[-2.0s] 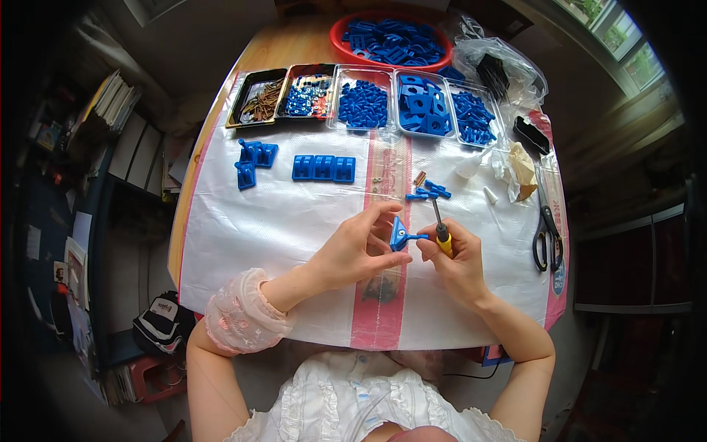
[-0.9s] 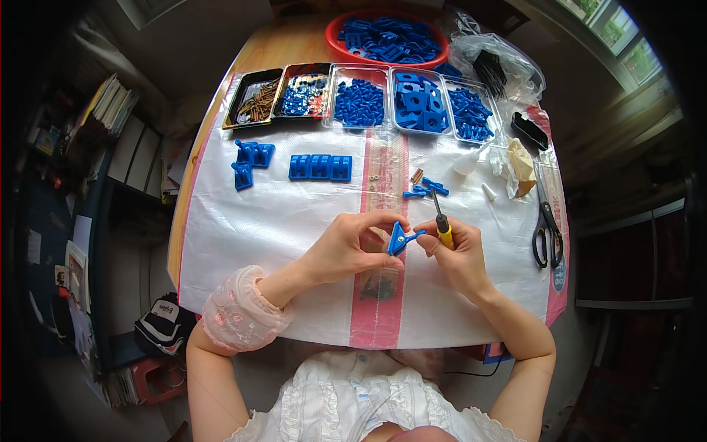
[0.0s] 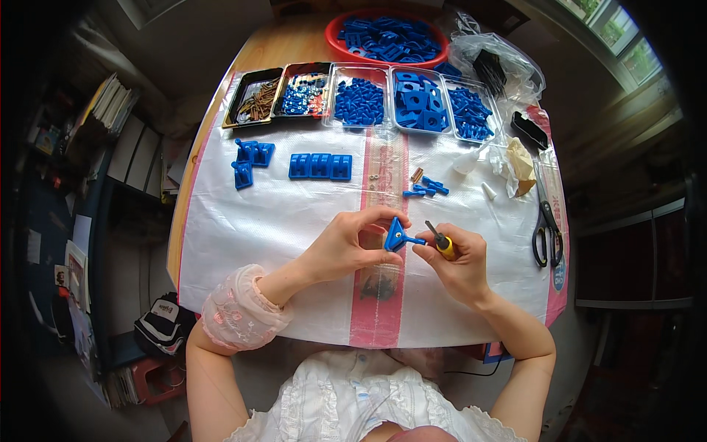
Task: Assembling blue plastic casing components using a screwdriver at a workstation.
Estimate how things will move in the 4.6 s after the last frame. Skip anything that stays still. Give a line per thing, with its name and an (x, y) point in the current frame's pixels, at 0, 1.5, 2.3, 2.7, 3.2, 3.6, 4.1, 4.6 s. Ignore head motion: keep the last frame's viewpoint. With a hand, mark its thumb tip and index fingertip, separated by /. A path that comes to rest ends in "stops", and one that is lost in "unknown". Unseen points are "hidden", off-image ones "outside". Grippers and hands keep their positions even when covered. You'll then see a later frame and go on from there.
yellow-handled screwdriver: (441, 240) (429, 250) (428, 248) (425, 255) (424, 221) (421, 225) (418, 236) (422, 227)
blue plastic casing with lever: (395, 235) (394, 236) (397, 242) (402, 248) (377, 200) (377, 203) (374, 208) (347, 181)
left hand: (397, 264)/(406, 222) (396, 260)/(410, 223) (397, 258)/(407, 234) (396, 259)/(410, 243) (364, 198)/(373, 190) (369, 199)/(378, 192) (374, 213)/(380, 203) (355, 195)/(361, 188)
right hand: (415, 248)/(420, 242) (408, 257)/(413, 244) (411, 252)/(416, 240) (409, 258)/(412, 242) (424, 233)/(431, 218) (425, 237)/(430, 220) (420, 247)/(425, 233) (423, 238)/(428, 227)

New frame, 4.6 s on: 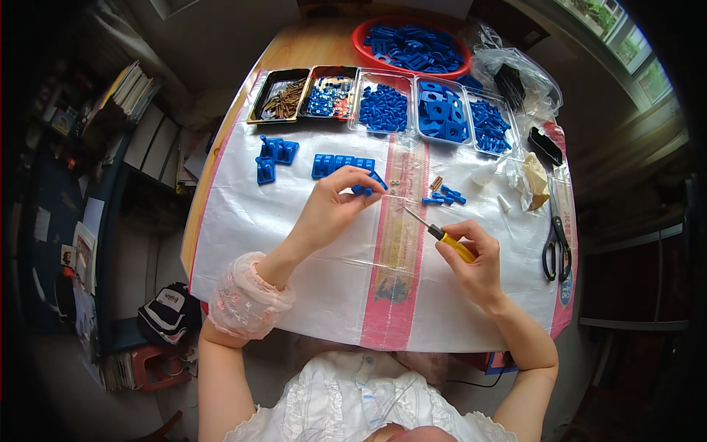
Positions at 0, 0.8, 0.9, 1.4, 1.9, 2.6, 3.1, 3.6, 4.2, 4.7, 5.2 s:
yellow-handled screwdriver: (439, 233) (436, 235) (436, 235) (434, 240) (434, 242) (434, 240) (453, 217) (474, 233) (464, 253) (463, 219) (463, 219)
blue plastic casing with lever: (370, 183) (291, 174) (292, 173) (285, 177) stops
blue plastic casing base: (323, 166) (323, 166) (323, 166) (323, 166) (323, 166) (322, 171) (375, 227) (387, 235) (386, 226) stops
left hand: (376, 198)/(382, 192) (295, 170)/(287, 164) (294, 171)/(286, 165) (282, 172)/(277, 167) (275, 174)/(273, 159) (321, 186)/(324, 155) (376, 241)/(382, 201) (378, 249)/(401, 222) (381, 239)/(377, 212) (387, 238)/(383, 217) (389, 239)/(384, 217)
right hand: (439, 244)/(444, 234) (436, 246)/(443, 236) (436, 247)/(443, 236) (433, 250)/(439, 238) (433, 250)/(438, 239) (431, 250)/(437, 240) (447, 230)/(452, 213) (454, 233)/(454, 221) (442, 234)/(457, 231) (453, 222)/(453, 212) (469, 226)/(471, 223)

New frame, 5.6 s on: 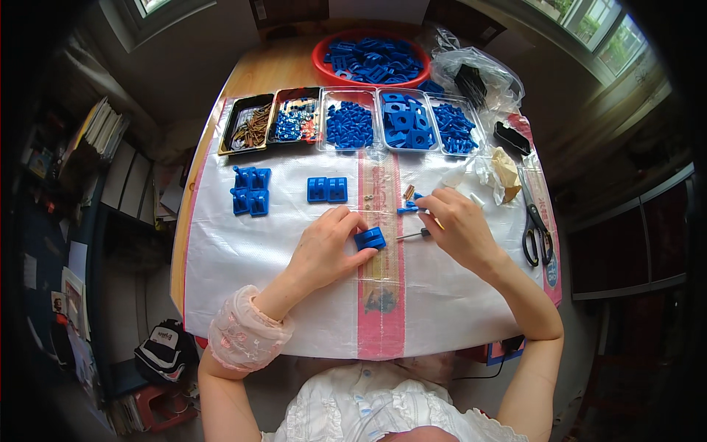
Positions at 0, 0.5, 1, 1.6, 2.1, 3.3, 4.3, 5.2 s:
small blue plastic lever: (408, 210) (402, 212) (384, 222) (374, 232) (371, 234) (368, 236) hidden (365, 238)
right hand: (425, 216)/(426, 211) (403, 218)/(406, 210) (383, 231)/(385, 224) (380, 240)/(380, 230) (378, 243)/(380, 233) (373, 243)/(372, 234) (422, 194)/(417, 193) (421, 198)/(415, 190)

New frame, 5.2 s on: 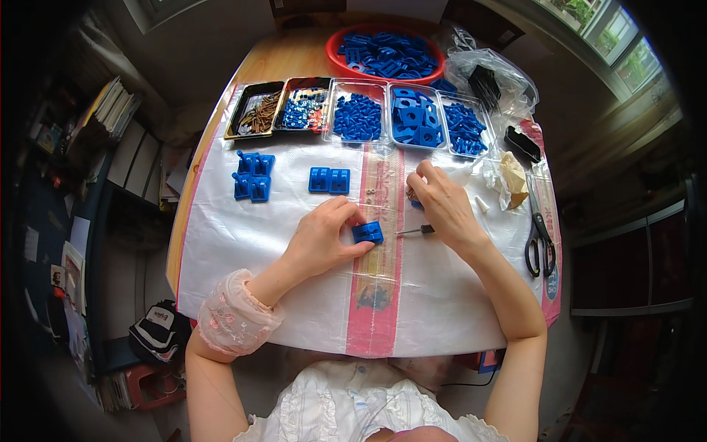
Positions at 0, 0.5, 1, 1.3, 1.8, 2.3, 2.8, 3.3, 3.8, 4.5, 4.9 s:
blue plastic casing base: (367, 233) (366, 233) (367, 232) (368, 231) (366, 221) (366, 223) (366, 227) (375, 232) (373, 240) stops
small blue plastic lever: (365, 232) (364, 232) (364, 231) (365, 230) (361, 218) (356, 225) (356, 228) (369, 216) (367, 221) (370, 223) (371, 224)
thin brass pin: hidden hidden hidden (409, 189) (406, 181) (405, 186) (396, 238) (396, 238) (390, 249) stops
left hand: (368, 244)/(359, 227) (367, 245)/(358, 227) (368, 245)/(358, 226) (369, 243)/(362, 225) (367, 230)/(358, 214) (372, 233)/(358, 219) (375, 240)/(372, 212) (374, 234)/(383, 222) (365, 228)/(380, 228) (369, 232)/(383, 230) (370, 234)/(384, 231)
right hand: (425, 196)/(420, 188) (423, 196)/(419, 187) (423, 194)/(418, 187) (423, 194)/(417, 184) (413, 186)/(404, 169) (410, 196)/(403, 181) (398, 248)/(404, 244) (398, 246)/(406, 244) (395, 258)/(403, 255) (395, 260)/(399, 256) (393, 259)/(397, 255)

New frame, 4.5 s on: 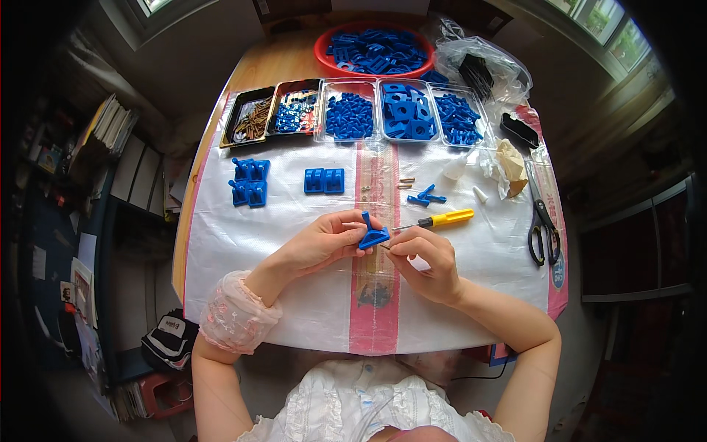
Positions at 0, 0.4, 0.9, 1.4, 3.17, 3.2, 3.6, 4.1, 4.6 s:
blue plastic casing base: (373, 239) (374, 241) (376, 241) (380, 247) (378, 254) (378, 254) (379, 243) (380, 239) (379, 231)
left hand: (366, 230)/(381, 226) (367, 232)/(381, 228) (373, 237)/(382, 229) (376, 246)/(378, 235) (370, 243)/(378, 240) stops

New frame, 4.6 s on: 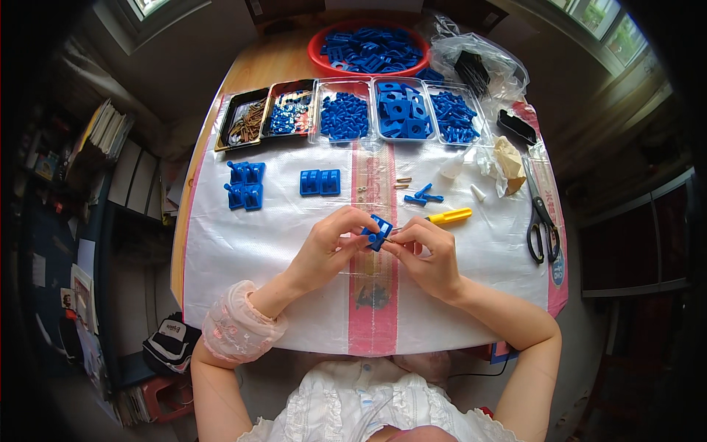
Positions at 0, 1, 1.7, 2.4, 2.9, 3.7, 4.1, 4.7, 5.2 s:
small blue plastic lever: (367, 232) (359, 216) (357, 218) (368, 227) (372, 235) (371, 235) (373, 233) (381, 230) (380, 236)
left hand: (367, 240)/(377, 229) (361, 226)/(367, 219) (354, 224)/(363, 220) (368, 234)/(374, 229) (371, 241)/(378, 234) stops
right hand: (386, 246)/(396, 243) (391, 244)/(402, 245) (392, 244)/(402, 243) (387, 245)/(398, 246) (386, 249)/(397, 249) (387, 248)/(397, 248) (385, 250)/(396, 250) (391, 247)/(382, 216) (390, 250)/(379, 224)

